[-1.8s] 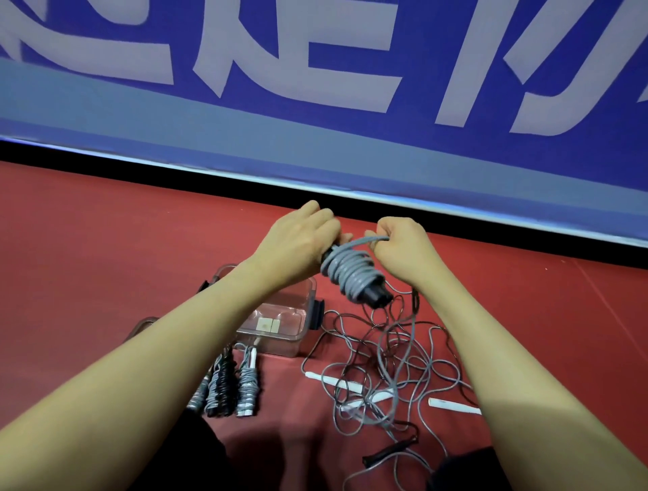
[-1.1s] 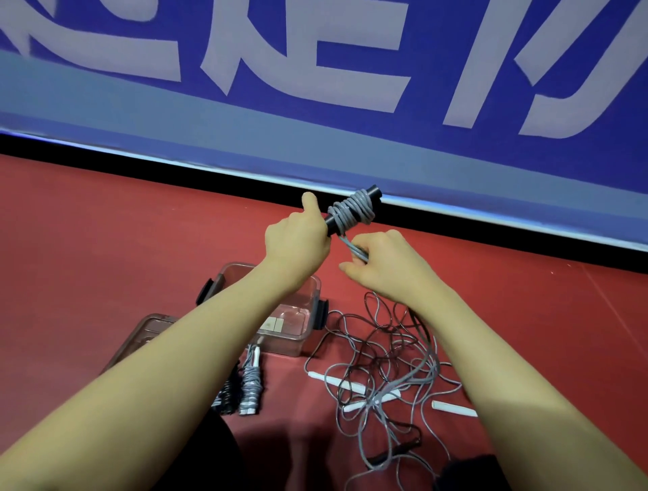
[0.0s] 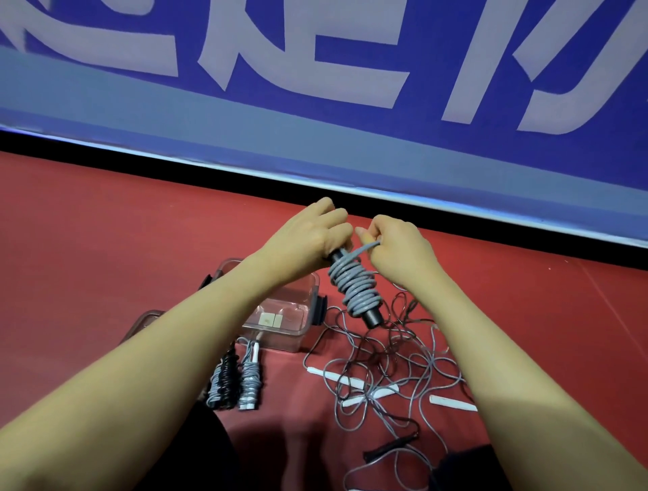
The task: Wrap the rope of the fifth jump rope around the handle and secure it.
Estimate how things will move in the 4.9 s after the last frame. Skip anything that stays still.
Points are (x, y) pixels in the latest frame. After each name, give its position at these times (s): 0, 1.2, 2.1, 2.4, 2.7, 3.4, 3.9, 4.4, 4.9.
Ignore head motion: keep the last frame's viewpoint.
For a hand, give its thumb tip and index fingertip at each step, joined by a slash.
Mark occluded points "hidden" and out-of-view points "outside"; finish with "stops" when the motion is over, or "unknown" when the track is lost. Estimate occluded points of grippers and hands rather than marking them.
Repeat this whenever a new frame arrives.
gray jump rope with black handles: (354, 283) (349, 271) (329, 185) (332, 205) (333, 246) (343, 289) (355, 195) (331, 204) (342, 258)
left hand: (343, 231)/(333, 239) (309, 252)/(312, 248) (325, 220)/(313, 209) (321, 234)/(310, 230) (309, 248)/(308, 232) (316, 259)/(315, 261) (342, 226)/(329, 205) (311, 231)/(297, 215) (315, 241)/(318, 242)
right hand: (356, 224)/(370, 241) (366, 235)/(357, 230) (344, 238)/(360, 240) (336, 247)/(355, 257) (345, 240)/(342, 238) (357, 245)/(374, 249) (353, 222)/(363, 224) (330, 242)/(342, 241) (339, 233)/(353, 228)

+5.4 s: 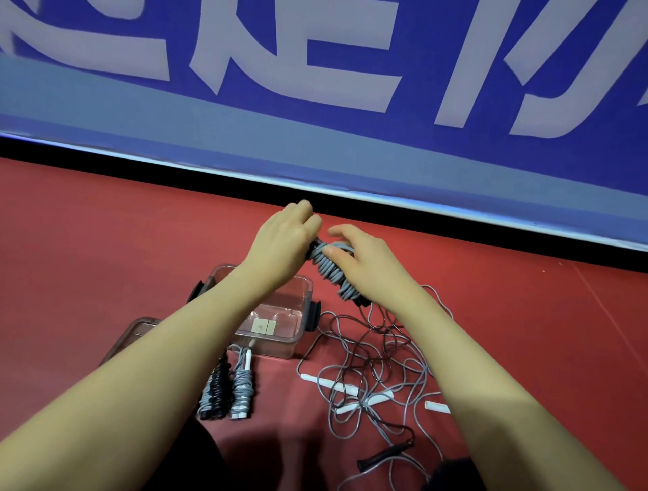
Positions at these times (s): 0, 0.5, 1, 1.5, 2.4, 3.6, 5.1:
gray jump rope with black handles: (332, 265) (342, 240) (330, 222) (336, 223) (333, 224) (332, 226) (340, 249)
left hand: (296, 249)/(305, 236) (347, 257)/(343, 213) (342, 255)/(337, 205) (348, 246)/(324, 214) (337, 254)/(332, 220) (320, 233)/(321, 213) (329, 267)/(328, 248)
right hand: (324, 243)/(324, 226) (343, 218)/(345, 223) (347, 231)/(330, 212) (353, 223)/(351, 198) (343, 232)/(334, 207) (359, 216)/(366, 218) (358, 239)/(359, 235)

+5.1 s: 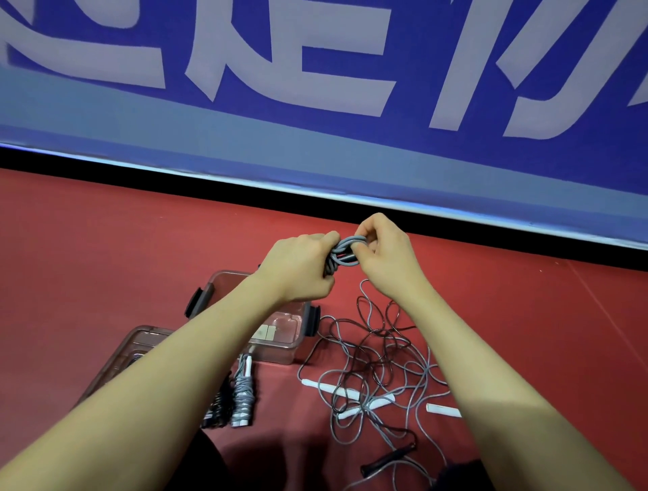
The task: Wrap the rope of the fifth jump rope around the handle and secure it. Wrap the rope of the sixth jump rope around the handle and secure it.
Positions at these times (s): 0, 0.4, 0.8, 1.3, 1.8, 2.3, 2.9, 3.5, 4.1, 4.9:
gray jump rope with black handles: (339, 254) (344, 245) (341, 238) (345, 238) (343, 250) (357, 250) (385, 247) (349, 294) (246, 338) (261, 373)
left hand: (329, 272)/(328, 253) (341, 238)/(330, 246) (336, 233)/(332, 226) (349, 237)/(340, 231) (356, 249)/(327, 249) (373, 256)/(348, 242) (384, 255)/(369, 228) (343, 288)/(334, 267) (263, 343)/(254, 330) (269, 383)/(255, 360)
right hand: (357, 243)/(358, 239) (358, 239)/(358, 234) (350, 247)/(348, 227) (360, 234)/(356, 226) (360, 231)/(361, 234) (384, 216)/(381, 217) (412, 206)/(401, 217) (371, 248)/(365, 254) (272, 356)/(265, 348) (280, 389)/(271, 378)

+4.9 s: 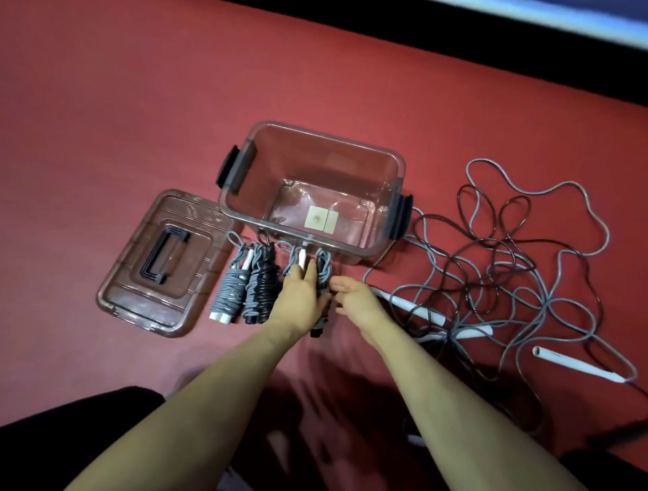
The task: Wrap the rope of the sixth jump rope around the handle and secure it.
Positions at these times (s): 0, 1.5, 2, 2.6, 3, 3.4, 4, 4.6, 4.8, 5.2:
gray jump rope with black handles: (321, 289) (321, 324) stops
dark brown jump rope with black handles: (491, 273) (531, 267) outside outside (630, 135) (628, 140) (634, 98) outside outside outside
left hand: (328, 290)/(310, 257) (565, 203)/(533, 207) unknown
right hand: (342, 299)/(329, 282) (554, 248)/(550, 249) unknown

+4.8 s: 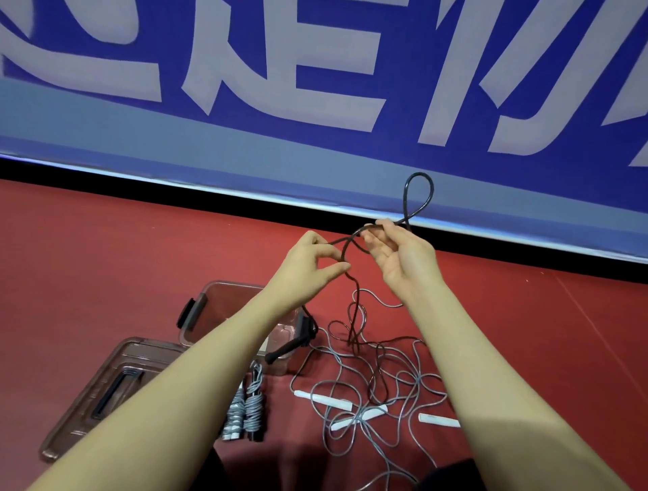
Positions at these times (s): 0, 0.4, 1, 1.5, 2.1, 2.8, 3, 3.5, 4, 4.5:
dark brown jump rope with black handles: (350, 268) (344, 269) (351, 282) (339, 279) (345, 287) (352, 283) (352, 279) (342, 279) (349, 287) (340, 280)
left hand: (350, 263)/(347, 261) (348, 230)/(346, 237) (352, 264)/(349, 266) (334, 225)/(338, 229) (342, 237)/(339, 248) (349, 262)/(341, 251) (341, 252)/(339, 252) (332, 218)/(333, 222) (341, 254)/(340, 257) (334, 219)/(331, 232)
right hand: (382, 222)/(374, 223) (335, 289)/(332, 274) (383, 217)/(368, 219) (338, 280)/(337, 291) (352, 250)/(348, 249) (372, 223)/(364, 229) (379, 217)/(369, 221) (341, 278)/(346, 289) (373, 220)/(362, 221) (341, 277)/(338, 272)

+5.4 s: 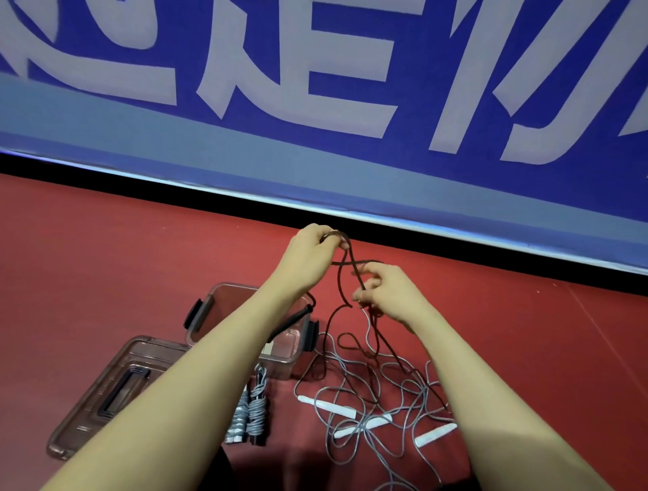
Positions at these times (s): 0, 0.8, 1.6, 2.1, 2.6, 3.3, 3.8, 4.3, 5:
dark brown jump rope with black handles: (349, 289) (347, 293) (335, 294) (336, 295) (337, 295) (353, 296) (353, 289) (349, 295) (345, 287)
left hand: (340, 228)/(347, 246) (350, 238)/(351, 249) (343, 267)/(347, 257) (341, 235)/(340, 237) (332, 246)/(341, 240) (339, 249)/(341, 236) (328, 234)/(333, 255) (334, 239)/(333, 244) (340, 232)/(316, 259)
right hand: (358, 296)/(351, 276) (375, 231)/(375, 226) (368, 227)/(360, 231) (347, 269)/(338, 261) (361, 235)/(354, 241) (347, 260)/(340, 268) (375, 222)/(367, 234) (346, 236)/(341, 251) (382, 225)/(373, 228)

